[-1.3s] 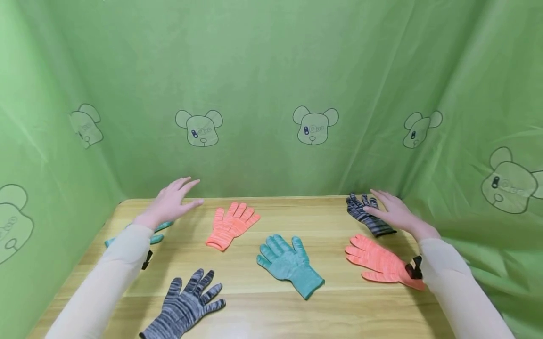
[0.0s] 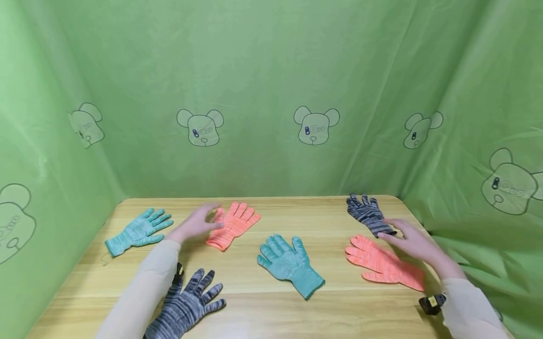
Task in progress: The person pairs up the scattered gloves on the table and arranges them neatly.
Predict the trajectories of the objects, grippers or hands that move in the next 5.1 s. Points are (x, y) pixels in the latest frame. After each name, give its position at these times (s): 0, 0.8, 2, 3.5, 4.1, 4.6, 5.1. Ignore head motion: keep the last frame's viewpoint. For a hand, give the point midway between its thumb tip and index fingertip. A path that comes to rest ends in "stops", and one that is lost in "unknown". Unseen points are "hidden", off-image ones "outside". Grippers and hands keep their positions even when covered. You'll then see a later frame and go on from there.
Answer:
orange knit glove: (384, 263) (384, 263) (384, 263) (384, 265) (381, 263) (379, 260) (375, 252)
left hand: (236, 213) (235, 225) (229, 229) stops
right hand: (393, 225) (393, 244) (396, 254) (400, 258) (398, 256) (393, 251) (390, 245)

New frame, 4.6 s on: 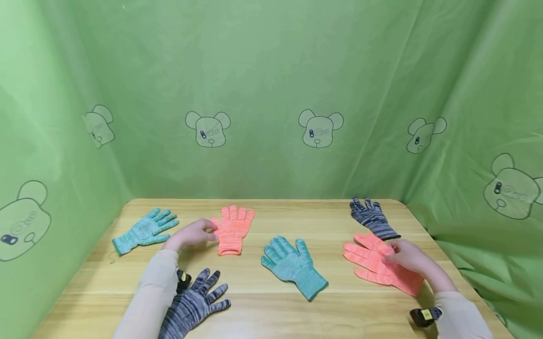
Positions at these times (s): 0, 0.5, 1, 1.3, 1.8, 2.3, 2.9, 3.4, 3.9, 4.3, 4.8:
orange knit glove: (382, 263) (378, 255) (372, 249) (370, 246) (363, 239) (356, 234) (342, 229) (334, 226) (326, 223) (319, 220) (308, 217)
right hand: (396, 254) (393, 249) (386, 243) (384, 239) (378, 233) (369, 227) (356, 223) (348, 220) (340, 216) (333, 212) (324, 211)

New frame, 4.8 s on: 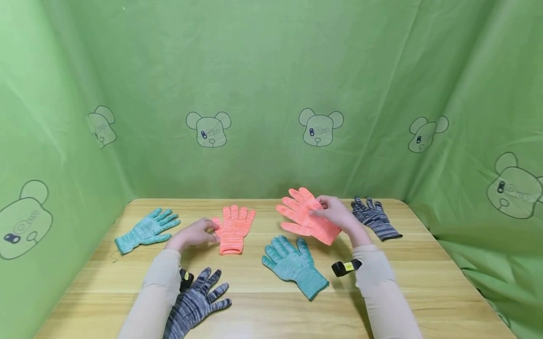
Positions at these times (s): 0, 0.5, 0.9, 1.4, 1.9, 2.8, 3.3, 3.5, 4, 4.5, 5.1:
orange knit glove: (309, 217) (297, 215) (286, 214) (271, 213) (264, 214) (256, 212) (250, 214) (250, 215) (249, 216) (248, 218) (242, 219)
left hand: (233, 232) (233, 232) (234, 233) (234, 232) (234, 229) (237, 215) (242, 213) (244, 213) (245, 215) (244, 217) (237, 212)
right hand: (324, 211) (313, 208) (302, 207) (288, 207) (281, 206) (275, 204) (269, 204) (270, 204) (269, 205) (267, 206) (265, 209)

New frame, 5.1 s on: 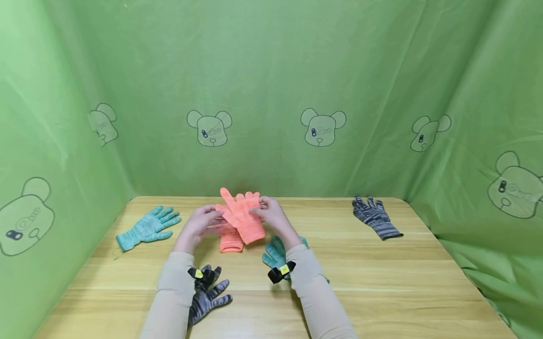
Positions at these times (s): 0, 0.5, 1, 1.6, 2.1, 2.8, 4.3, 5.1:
orange knit glove: (243, 218) (236, 218) (232, 220) (230, 223) stops
left hand: (237, 210) (232, 206) (228, 205) (227, 207) (226, 207) (229, 210) (228, 207) (229, 215)
right hand: (265, 207) (261, 211) (257, 215) (255, 219) (254, 218) (258, 222) (256, 218) (255, 213)

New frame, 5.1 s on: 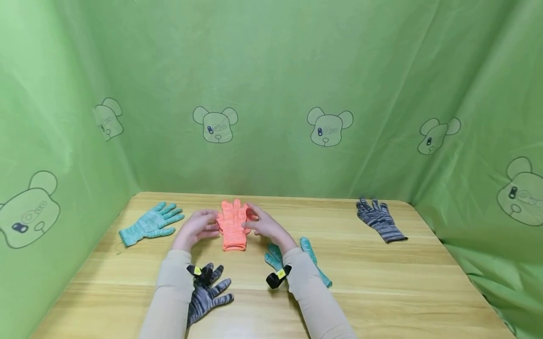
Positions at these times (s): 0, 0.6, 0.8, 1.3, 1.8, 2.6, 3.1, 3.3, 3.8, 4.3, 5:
left hand: (232, 213) (236, 219) (236, 220) (238, 221) (238, 222) (239, 219) (239, 216) (239, 215) (240, 218) (239, 219) (240, 224)
right hand: (258, 212) (259, 217) stops

